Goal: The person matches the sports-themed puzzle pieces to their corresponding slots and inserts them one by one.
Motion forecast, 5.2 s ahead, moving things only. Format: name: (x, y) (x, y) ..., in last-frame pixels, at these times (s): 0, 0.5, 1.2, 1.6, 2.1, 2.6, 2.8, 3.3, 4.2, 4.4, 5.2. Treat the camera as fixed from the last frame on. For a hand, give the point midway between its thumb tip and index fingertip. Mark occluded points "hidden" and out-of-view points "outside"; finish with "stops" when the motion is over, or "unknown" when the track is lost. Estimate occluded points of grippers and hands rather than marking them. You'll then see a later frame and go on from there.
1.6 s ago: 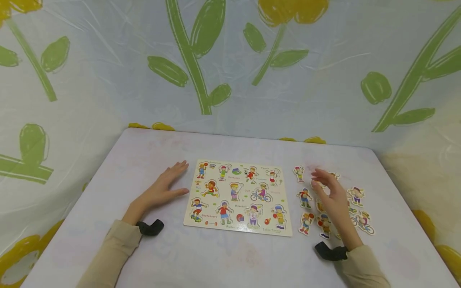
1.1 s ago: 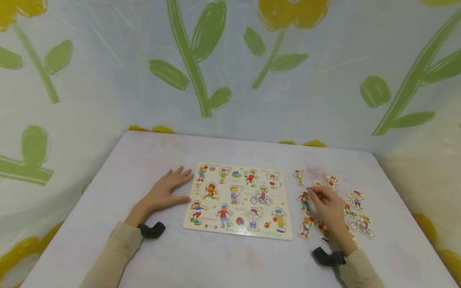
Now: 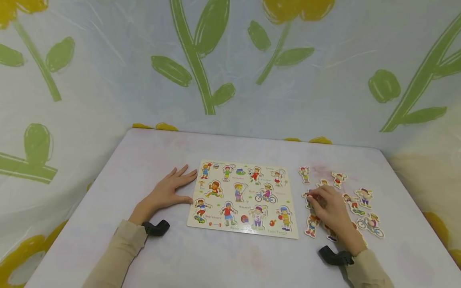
roller skater puzzle piece with blue helmet: (310, 200) (308, 199) (302, 191) (292, 188) (273, 184) (256, 188) (248, 192) (237, 204) (229, 215) stops
right hand: (316, 198) (317, 196) (309, 189) (296, 185) (280, 181) (261, 184) (254, 189) (241, 201) (232, 213) stops

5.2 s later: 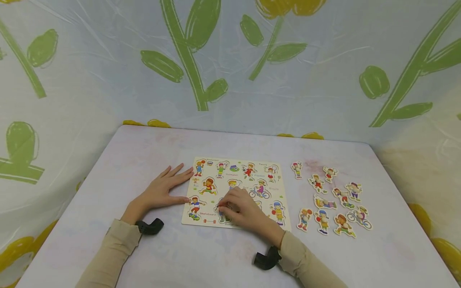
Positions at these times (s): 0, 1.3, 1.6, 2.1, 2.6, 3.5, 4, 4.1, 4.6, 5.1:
badminton player puzzle piece with green shirt: (297, 169) (297, 169) (297, 169) (297, 169) (296, 170) (296, 170) (295, 166) (294, 166) (291, 161) (280, 155)
right hand: (226, 208) (278, 160) (289, 156) (307, 157) (305, 165) (303, 167) (304, 164) (303, 163) (299, 158) (286, 152)

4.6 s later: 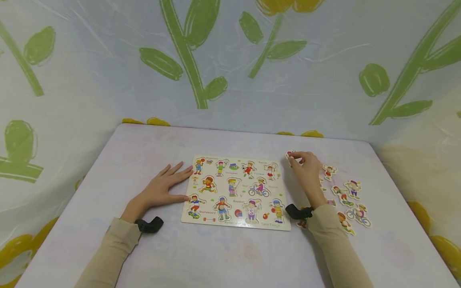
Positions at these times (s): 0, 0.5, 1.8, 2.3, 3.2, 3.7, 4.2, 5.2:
badminton player puzzle piece with green shirt: (290, 159) (279, 153) (240, 146) (229, 154) (220, 166) stops
right hand: (299, 156) (286, 150) (245, 142) (235, 149) (226, 164) (225, 167) (228, 167) (268, 166)

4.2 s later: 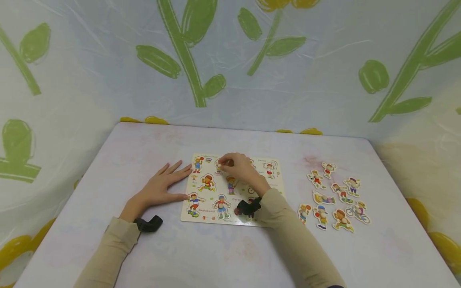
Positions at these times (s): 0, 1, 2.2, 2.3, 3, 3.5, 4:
soccer player puzzle piece with red shirt: (316, 178) (316, 178) (316, 178) (315, 178) (311, 176) (302, 171) (290, 166)
right hand: (227, 166) (267, 165) (322, 172) (323, 175) (320, 175) (310, 170) (298, 164)

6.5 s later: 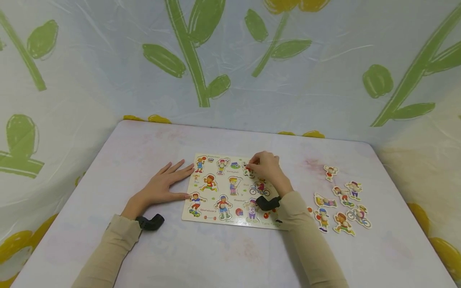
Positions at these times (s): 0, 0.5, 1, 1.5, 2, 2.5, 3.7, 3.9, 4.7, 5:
racket-playing girl puzzle piece with red skirt: (330, 173) (330, 173) (330, 173) (330, 173) hidden hidden (329, 173) (326, 172) (312, 168) (304, 166)
right hand: (256, 166) (257, 167) (267, 163) (292, 161) (311, 162) (328, 166) (336, 172) (335, 171) (320, 166) (312, 165)

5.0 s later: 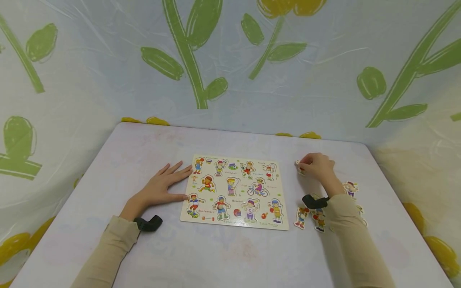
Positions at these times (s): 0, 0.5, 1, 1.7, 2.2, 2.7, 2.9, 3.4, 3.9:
racket-playing girl puzzle piece with red skirt: (300, 166) (287, 166) (276, 165) (269, 170) stops
right hand: (308, 166) (295, 164) (285, 162) (275, 166) (274, 170) (275, 171) (278, 172) (295, 177) (315, 188)

